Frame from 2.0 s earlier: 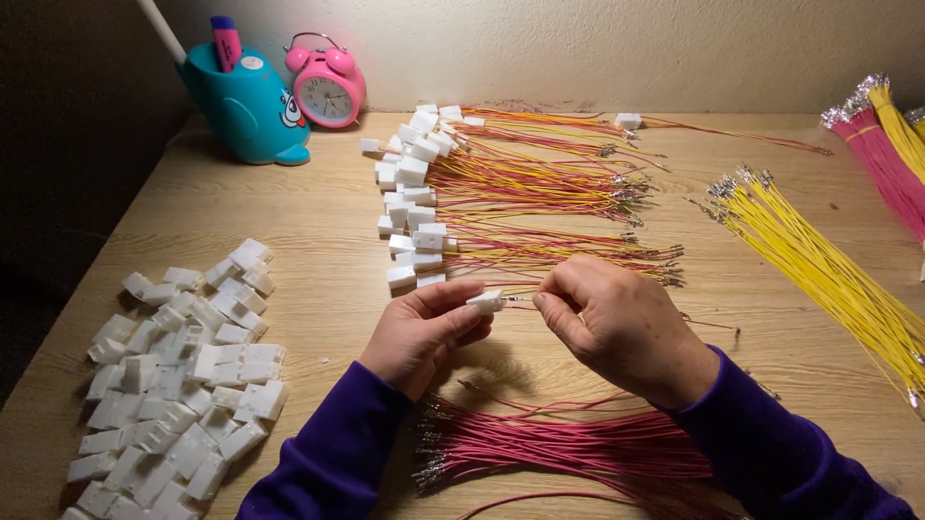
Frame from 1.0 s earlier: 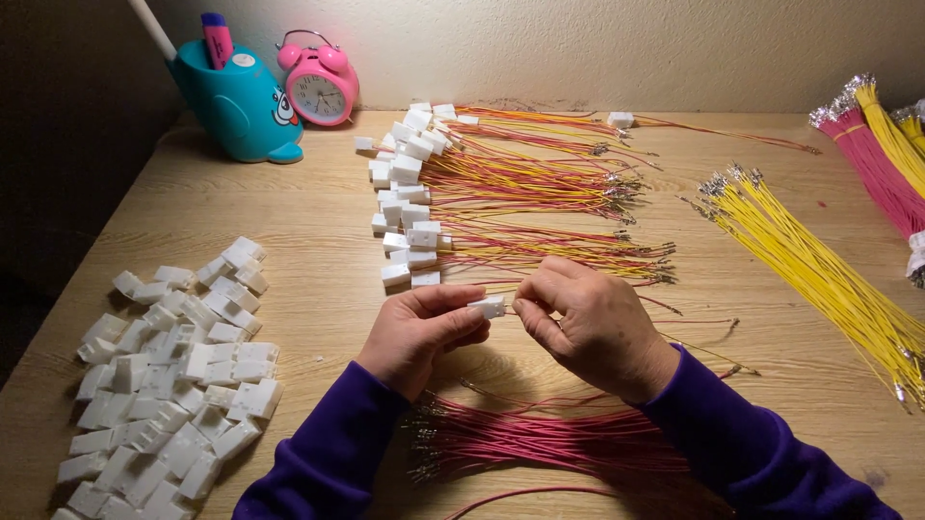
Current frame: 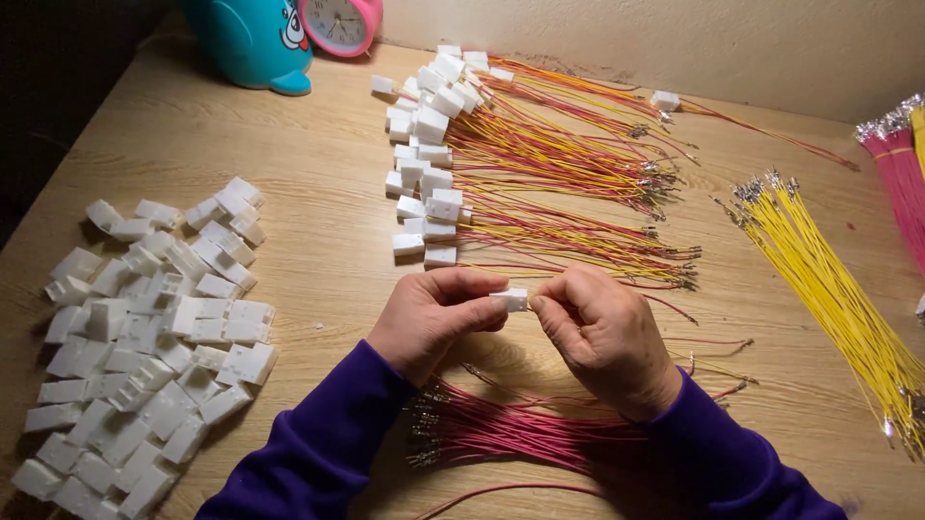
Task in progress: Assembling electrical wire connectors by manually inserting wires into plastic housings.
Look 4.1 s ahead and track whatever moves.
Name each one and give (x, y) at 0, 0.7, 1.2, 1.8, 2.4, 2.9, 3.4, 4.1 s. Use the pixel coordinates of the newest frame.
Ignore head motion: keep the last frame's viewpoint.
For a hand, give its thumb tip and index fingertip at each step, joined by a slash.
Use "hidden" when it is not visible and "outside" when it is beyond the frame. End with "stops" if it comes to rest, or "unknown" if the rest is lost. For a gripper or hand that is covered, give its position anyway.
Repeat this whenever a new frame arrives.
white connector housing with red wire: (512, 299) (503, 284) (449, 252) (414, 188) stops
yellow wire: (650, 339) (678, 341) (592, 293) (581, 351) (581, 351) (581, 351) hidden hidden
white connector housing: hidden hidden hidden hidden (239, 202) (324, 224) (476, 269) (486, 219)
red wire: (578, 400) (578, 400) (578, 400) (588, 400) (660, 334) (681, 332) (699, 313) (687, 251)
bunch of wired white connectors: (509, 173) (509, 173) (509, 173) (509, 173) (509, 173) (509, 173) (512, 169) (489, 131)
left hand: (508, 308)/(504, 281) (500, 295)/(497, 267) (448, 263)/(445, 237) (433, 260)/(434, 224) (260, 228)/(248, 203) (360, 227)/(353, 205) (497, 273)/(501, 257) (481, 209)/(485, 199)
right hand: (535, 297)/(533, 305) (535, 302)/(527, 288) (632, 260)/(631, 260) (488, 388)/(505, 374) (567, 312)/(563, 307) (578, 294)/(580, 293) (557, 285)/(561, 286) (563, 219)/(560, 222)

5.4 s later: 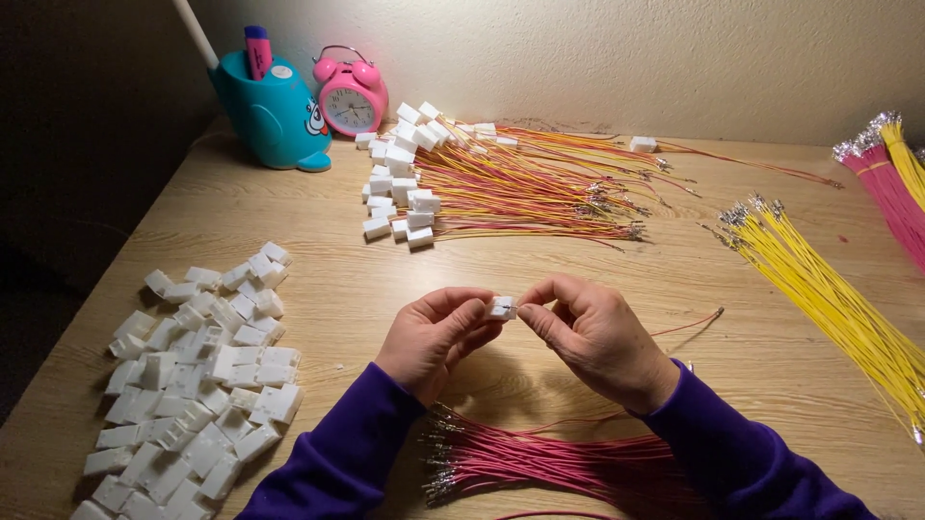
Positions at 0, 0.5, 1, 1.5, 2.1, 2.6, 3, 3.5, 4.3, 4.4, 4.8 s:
red wire: (629, 329) (631, 331) (634, 325) (642, 313) (640, 322) (643, 317) (637, 319) (640, 323) (657, 314) (648, 319) (648, 324)
left hand: (489, 305)/(492, 293) (503, 322)/(488, 282) (493, 305)/(496, 288) (489, 309)/(490, 285) (486, 306)/(486, 283) (495, 319)/(494, 291) (499, 324)/(497, 294) (498, 324)/(497, 295) (488, 310)/(485, 283) (489, 312)/(489, 286) (493, 318)/(492, 289)
right hand: (524, 304)/(517, 306) (517, 301)/(514, 299) (517, 305)/(519, 303) (547, 280)/(540, 280) (539, 291)/(537, 298) (541, 298)/(545, 308) (534, 304)/(548, 317) (530, 308)/(544, 320) (552, 294)/(569, 306) (543, 302)/(558, 315) (535, 306)/(552, 319)

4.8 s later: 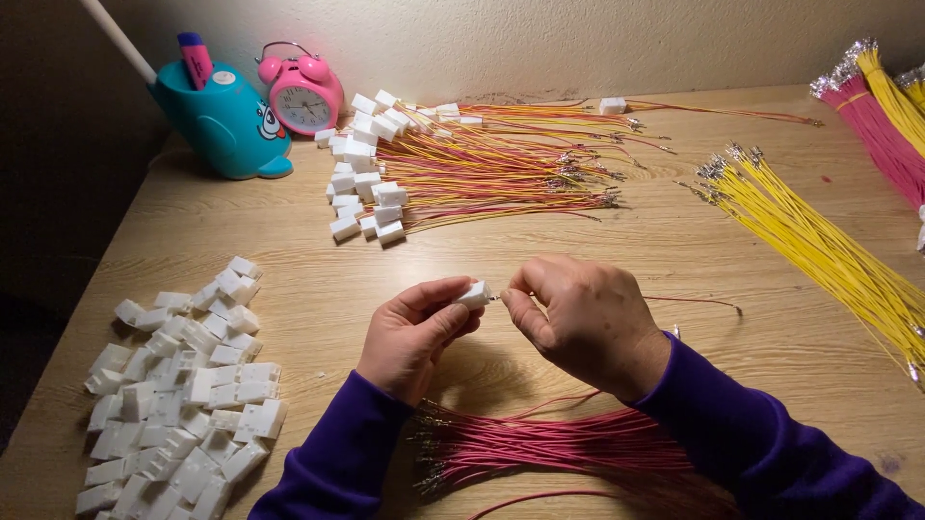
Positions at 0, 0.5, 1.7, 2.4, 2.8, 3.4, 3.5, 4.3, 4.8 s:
right hand: (506, 293)/(526, 304) (502, 292)/(520, 304) (505, 296)/(507, 299) (500, 298)/(504, 303) (498, 301)/(509, 307) (494, 297)/(503, 304) (494, 300)/(510, 309) (505, 297)/(517, 306) (504, 299)/(519, 313)

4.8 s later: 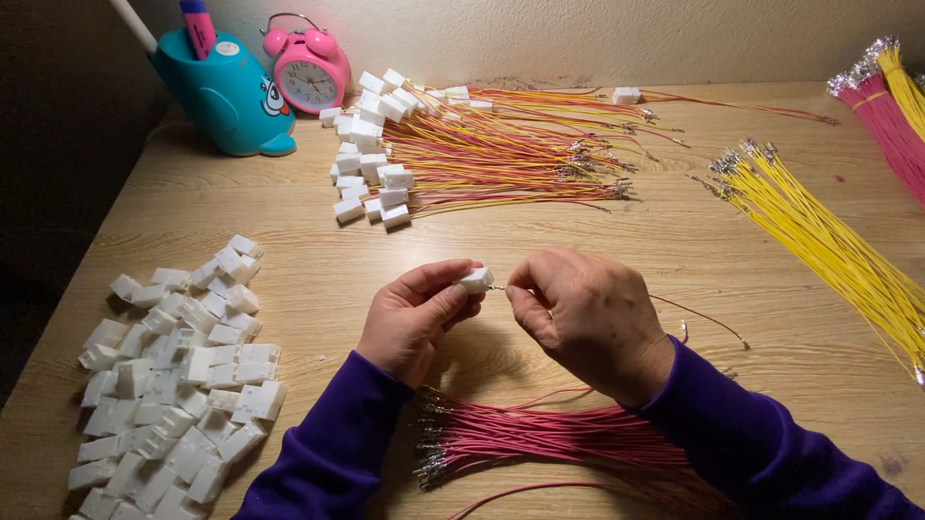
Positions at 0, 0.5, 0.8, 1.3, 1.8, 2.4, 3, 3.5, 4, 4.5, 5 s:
white connector housing: (477, 280) (483, 286) (480, 288) (497, 285) (485, 283) (485, 285) (478, 294) (468, 291) (470, 294) stops
red wire: (629, 292) (624, 289) (621, 294) (627, 297) (601, 279) (603, 282) (618, 291) (616, 296) (616, 297) (624, 312) (623, 327)
yellow wire: hidden hidden hidden hidden hidden (836, 246) (821, 245) (622, 280) (613, 277) (607, 267) (611, 288)
left hand: (468, 287)/(470, 262) (477, 296)/(477, 272) (478, 296)/(476, 272) (461, 306)/(467, 279) (460, 300)/(463, 277) (461, 300)/(466, 278) (473, 301)/(478, 279) stops
right hand: (512, 287)/(527, 302) (507, 287)/(521, 298) (504, 287)/(513, 294) (508, 291)/(512, 292) (735, 205)/(730, 209) (770, 210)/(770, 226) (717, 215)/(720, 218) (518, 281)/(525, 288) (502, 284)/(524, 296) (491, 288)/(510, 297) (500, 290)/(509, 294)

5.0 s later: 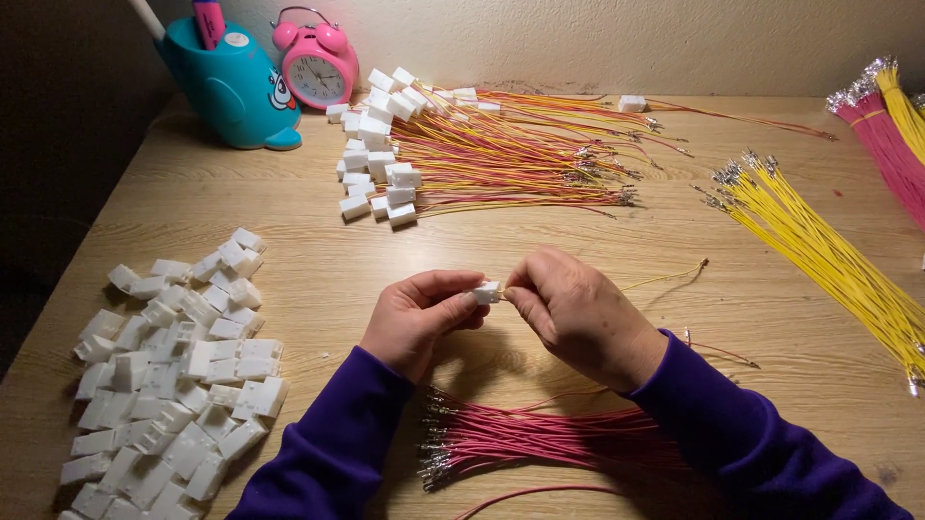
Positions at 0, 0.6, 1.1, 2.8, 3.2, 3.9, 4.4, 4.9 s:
white connector housing: (486, 293) (489, 295) (487, 294) (388, 232) stops
red wire: (629, 329) (634, 331) (637, 339) (505, 255) stops
yellow wire: (619, 290) (616, 290) (610, 292) (504, 262) stops
white connector housing: hidden hidden hidden (240, 233) (489, 293) (505, 274) (481, 272) (475, 271)
left hand: (478, 299)/(479, 277) (481, 300)/(483, 279) (480, 300)/(482, 279) (268, 260)/(260, 251) (521, 300)/(507, 269) (500, 280)/(499, 258) (475, 271)/(474, 254) (466, 269)/(466, 255)
right hand: (509, 289)/(517, 293) (507, 288)/(518, 299) (502, 292)/(508, 300) (539, 279)/(536, 246) (488, 354)/(482, 273) (492, 295)/(491, 258) (506, 320)/(510, 291) (475, 456)/(476, 430)

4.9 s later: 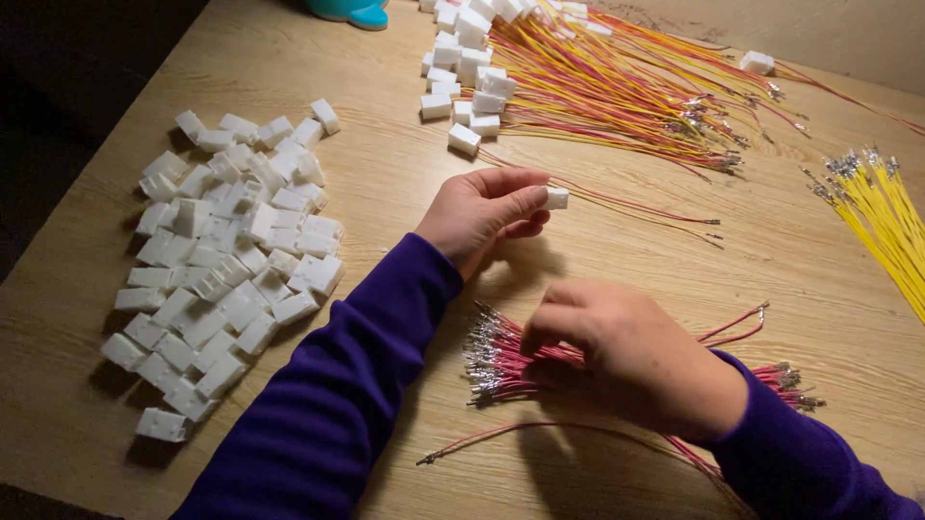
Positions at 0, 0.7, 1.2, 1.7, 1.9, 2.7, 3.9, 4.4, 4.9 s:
white connector housing: (554, 198) (556, 206) (549, 199) (545, 200) (547, 197) (545, 199) (548, 205) (552, 209) (533, 189)
red wire: (578, 426) (599, 492) (766, 257) (739, 270) (720, 261) (707, 267) (717, 285) (715, 286) (657, 258)
left hand: (548, 192)/(546, 180) (549, 201)/(548, 190) (543, 197)/(547, 186) (537, 201)/(538, 183) (540, 198)/(540, 180) (537, 196)/(539, 179) (543, 209)/(543, 185) (553, 214)/(549, 189) (529, 194)/(529, 175)
right hand: (520, 375)/(527, 351) (489, 437)/(513, 439) (668, 236)/(646, 224) (625, 188)/(616, 191) (624, 195)/(616, 201) (610, 200)/(614, 208) (586, 213)/(592, 218) (584, 213)/(585, 217) (719, 199)/(709, 202)

